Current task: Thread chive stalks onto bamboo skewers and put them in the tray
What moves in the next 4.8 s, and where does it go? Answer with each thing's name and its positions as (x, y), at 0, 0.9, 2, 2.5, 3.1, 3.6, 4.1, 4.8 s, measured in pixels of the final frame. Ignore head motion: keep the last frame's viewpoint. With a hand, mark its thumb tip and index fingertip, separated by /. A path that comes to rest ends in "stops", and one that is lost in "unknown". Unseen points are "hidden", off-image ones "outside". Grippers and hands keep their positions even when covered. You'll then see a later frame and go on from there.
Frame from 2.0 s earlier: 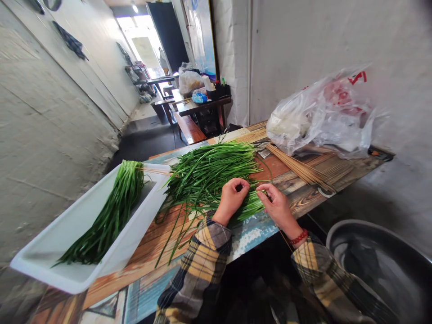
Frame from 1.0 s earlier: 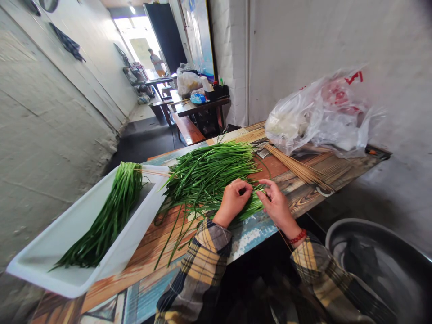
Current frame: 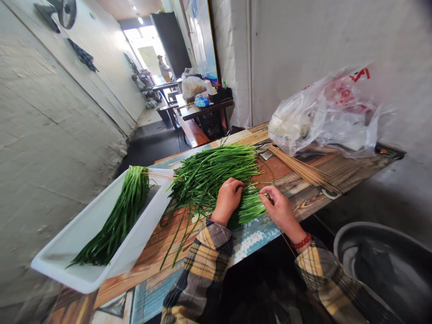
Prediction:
single chive stalk: (241, 185) (249, 189) (251, 190) (252, 190) (252, 189) hidden hidden hidden
left hand: (240, 187)/(245, 187) (250, 190)/(254, 190) (251, 192)/(255, 194) (251, 193)/(255, 194) (252, 193)/(256, 194) (253, 193)/(257, 196) (244, 186)/(249, 185) (243, 190)/(246, 190)

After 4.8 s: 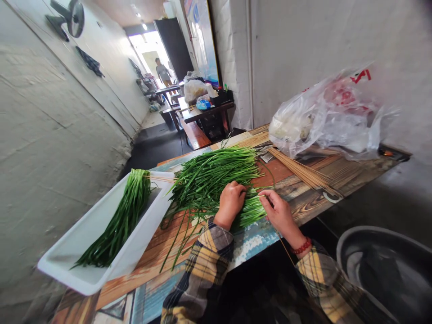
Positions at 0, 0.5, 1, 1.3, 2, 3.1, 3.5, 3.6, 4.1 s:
single chive stalk: (244, 189) (245, 187) (246, 190) (244, 187) (253, 191) (254, 194) (254, 194) (254, 194) hidden
left hand: (243, 193)/(246, 193) (241, 188)/(243, 189) (245, 189)/(247, 192) (241, 187)/(243, 188) (250, 192)/(254, 195) (252, 195)/(256, 195) stops

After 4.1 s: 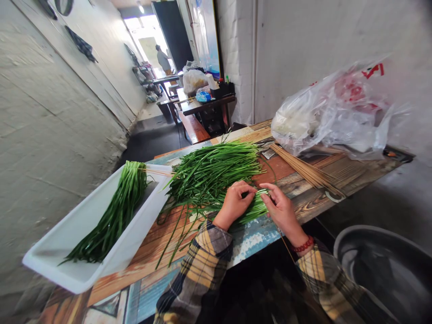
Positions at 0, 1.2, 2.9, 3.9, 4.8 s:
bamboo skewer threaded with chives: (257, 208) (228, 174) (206, 137) (189, 189) (229, 184)
left hand: (254, 192)/(258, 195) (223, 164)/(222, 167) (176, 200)/(184, 205) (194, 141)/(200, 139) (230, 151)/(234, 148)
right hand: (263, 194)/(260, 187) (248, 177)/(241, 166) unknown

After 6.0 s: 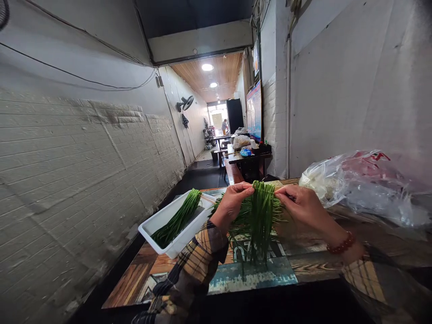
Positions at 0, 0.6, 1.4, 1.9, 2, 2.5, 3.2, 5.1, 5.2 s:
bamboo skewer threaded with chives: (263, 205) (262, 205) (261, 210) (263, 210) (263, 210) (263, 209) (262, 209) (274, 237) (273, 238)
left hand: (255, 190)/(255, 191) (267, 195)/(268, 189) (270, 198)/(268, 195) (261, 195)/(260, 197) (262, 197)/(261, 198) (256, 194)/(256, 194) (271, 205)/(271, 206) (269, 246)/(269, 218) (257, 238)/(264, 220)
right hand: (278, 194)/(275, 201) (276, 193)/(273, 199) (274, 198)/(275, 204) (276, 199)/(276, 205) (276, 200)/(275, 206) (277, 198)/(277, 204) (279, 200)/(277, 198) (286, 224)/(282, 227) (287, 226)/(284, 230)

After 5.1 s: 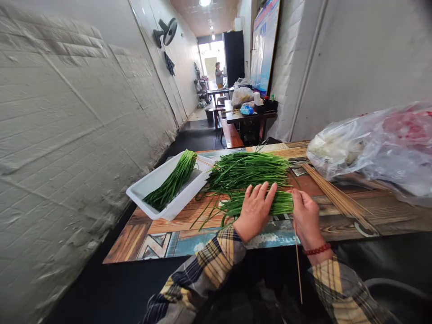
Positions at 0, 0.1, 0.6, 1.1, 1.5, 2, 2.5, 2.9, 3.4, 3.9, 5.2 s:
bamboo skewer threaded with chives: (278, 203) (277, 204) (263, 225) (277, 206) (260, 208) (270, 215) stops
single chive stalk: hidden hidden hidden hidden hidden hidden (258, 190) (264, 192) (267, 193) (271, 193) (274, 194)
left hand: (273, 211)/(276, 185) (260, 204)/(268, 186) (230, 233)/(237, 231) (250, 200)/(260, 197) (234, 208)/(239, 203) (262, 189)/(265, 189) (258, 186)/(258, 189) (263, 189)/(267, 188) (264, 190)/(267, 193) (271, 194)/(274, 196) (273, 194)/(275, 197)
right hand: (295, 191)/(287, 193) (296, 193)/(289, 196) (277, 210)/(272, 215) (297, 197)/(291, 200) (279, 199)/(274, 203) (287, 202)/(283, 206) (287, 201)/(284, 205) (282, 195)/(281, 196) (284, 197)/(282, 194) stops

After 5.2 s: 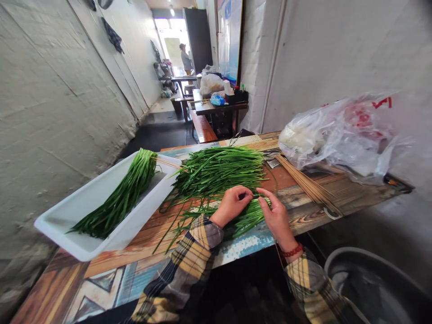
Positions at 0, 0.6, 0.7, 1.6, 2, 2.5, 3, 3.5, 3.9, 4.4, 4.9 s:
bamboo skewer threaded with chives: (250, 216) (250, 216) (250, 216) (249, 218) (250, 219) (250, 219) (249, 221) (242, 218) stops
left hand: (251, 196)/(253, 199) (250, 195)/(255, 194) (250, 194)/(255, 193) (248, 194)/(256, 193) (249, 195)/(256, 194) (249, 196)/(254, 196) (253, 202)/(259, 203) (224, 179)/(227, 178) (223, 180)/(226, 178) (227, 171)/(227, 172) (231, 173)/(226, 175)
right hand: (261, 199)/(258, 190) (260, 199)/(259, 186) (259, 199)/(259, 186) (258, 201)/(256, 190) (257, 201)/(256, 191) (257, 201)/(256, 193) (259, 201)/(259, 193) (258, 199)/(255, 202) (257, 197)/(252, 199) stops

